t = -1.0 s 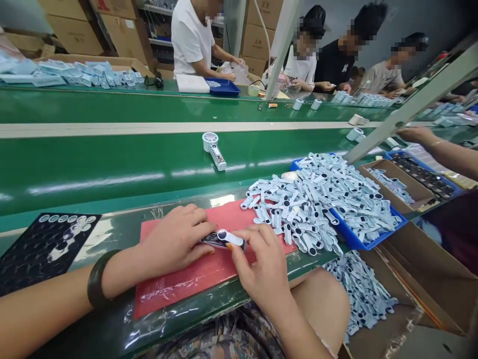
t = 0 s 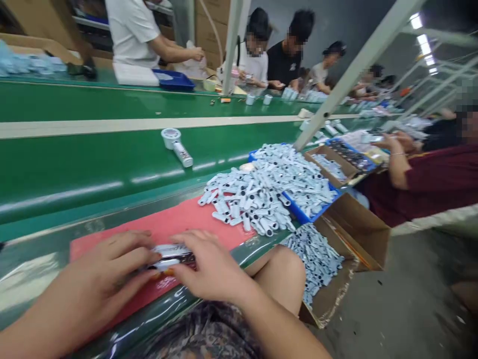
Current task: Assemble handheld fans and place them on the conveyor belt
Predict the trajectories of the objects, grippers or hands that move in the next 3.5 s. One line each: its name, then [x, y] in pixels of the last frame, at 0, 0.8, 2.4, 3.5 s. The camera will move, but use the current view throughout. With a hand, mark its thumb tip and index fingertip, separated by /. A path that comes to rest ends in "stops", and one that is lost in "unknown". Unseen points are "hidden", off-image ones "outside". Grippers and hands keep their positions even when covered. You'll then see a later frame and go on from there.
light blue handheld fan: [166, 259] [159, 267] [165, 145] [165, 145]
small blue cover with black circle: [166, 254] [162, 264] hidden hidden
small blue cover with black circle: hidden hidden [260, 221] [226, 240]
left hand: [151, 269]/[159, 260] [159, 273]/[167, 257] [140, 191]/[150, 185] [199, 244]/[213, 235]
right hand: [169, 268]/[166, 241] [168, 269]/[165, 249] [261, 226]/[262, 217] [234, 245]/[223, 236]

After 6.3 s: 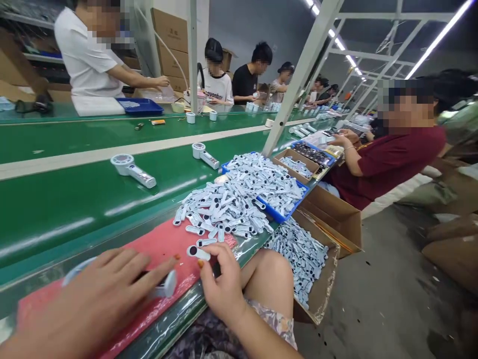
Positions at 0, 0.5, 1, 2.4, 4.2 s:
light blue handheld fan: hidden [115, 302] [98, 309] [127, 276] [109, 175]
small blue cover with black circle: [199, 253] [153, 284] [132, 298] hidden hidden
small blue cover with black circle: [207, 242] [207, 242] [207, 242] [207, 242] [166, 267]
right hand: [206, 260]/[202, 251] [164, 289]/[158, 283] [149, 293]/[140, 295] [196, 275]/[188, 261] [179, 268]/[166, 266]

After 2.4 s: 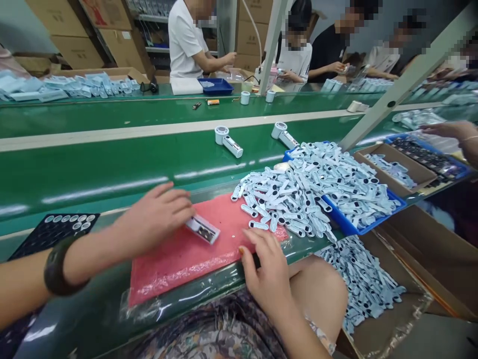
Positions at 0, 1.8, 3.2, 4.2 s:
light blue handheld fan: [197, 225] [190, 140] stops
light blue handheld fan: hidden [83, 157] [190, 244] [198, 265]
small blue cover with black circle: [258, 225] [221, 230] [200, 243] [201, 261]
left hand: [178, 217]/[194, 217] [96, 159]/[99, 153] [198, 242]/[204, 244] [194, 263]/[204, 262]
right hand: [246, 247]/[241, 232] [231, 235]/[221, 229] [209, 244]/[205, 243] [205, 265]/[200, 249]

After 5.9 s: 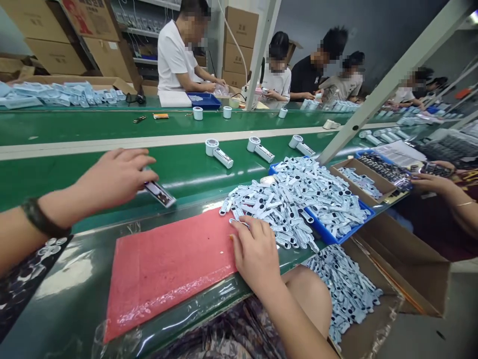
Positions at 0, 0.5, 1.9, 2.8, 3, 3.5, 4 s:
light blue handheld fan: [155, 189] [184, 160] stops
small blue cover with black circle: [238, 222] [233, 234] [237, 249] [230, 238] [231, 242] [230, 245] [233, 248]
small blue cover with black circle: hidden hidden hidden [264, 232] [265, 235] [258, 238] [246, 233]
left hand: [145, 175]/[159, 182] [195, 198]/[200, 192] [230, 248]/[234, 246] [227, 232]/[229, 234] [228, 237]/[230, 238] [229, 241]/[234, 240] [230, 245]/[237, 242]
right hand: [236, 235]/[232, 223] [233, 235]/[228, 231] [247, 253]/[243, 240] [266, 242]/[266, 235] [273, 242]/[269, 235] [267, 247]/[261, 238] [253, 240]/[248, 235]

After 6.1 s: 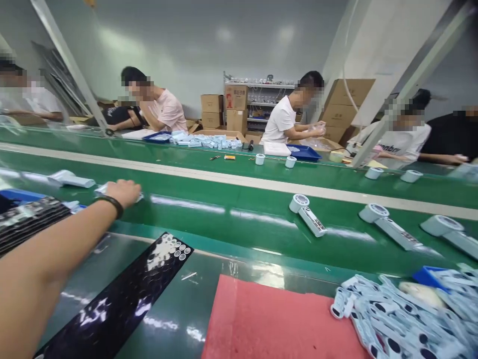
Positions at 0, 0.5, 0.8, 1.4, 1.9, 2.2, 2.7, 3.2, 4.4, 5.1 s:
light blue handheld fan: [119, 191] [164, 185] [280, 304] [282, 325] [276, 326] [282, 358] [282, 358] outside [281, 212] [281, 212]
light blue handheld fan: [71, 179] [71, 179] [71, 179] hidden hidden hidden hidden hidden [94, 185] [102, 184]
small blue cover with black circle: hidden hidden hidden outside [315, 353] outside outside outside hidden hidden
left hand: [159, 186]/[146, 192] [163, 188]/[160, 188] [271, 302]/[281, 298] outside/[310, 339] [309, 349]/[313, 357] outside outside outside [144, 190]/[139, 185] [139, 185]/[134, 183]

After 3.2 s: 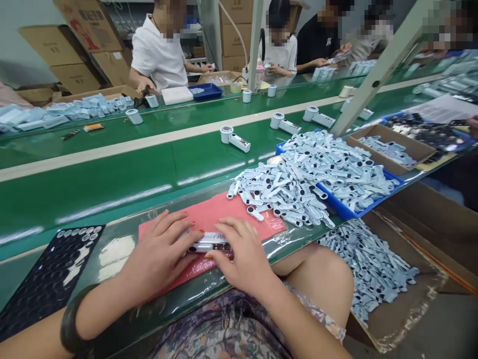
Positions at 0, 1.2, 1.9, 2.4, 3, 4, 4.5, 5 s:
light blue handheld fan: [208, 242] [188, 160] stops
light blue handheld fan: hidden outside outside [97, 177] [191, 232] [174, 227] [188, 234] [200, 241]
small blue cover with black circle: [255, 212] hidden hidden [221, 233] [228, 222] [195, 227] [200, 233] [206, 239]
left hand: [194, 246]/[202, 235] outside outside [117, 185]/[113, 176] [187, 236]/[189, 227] unknown

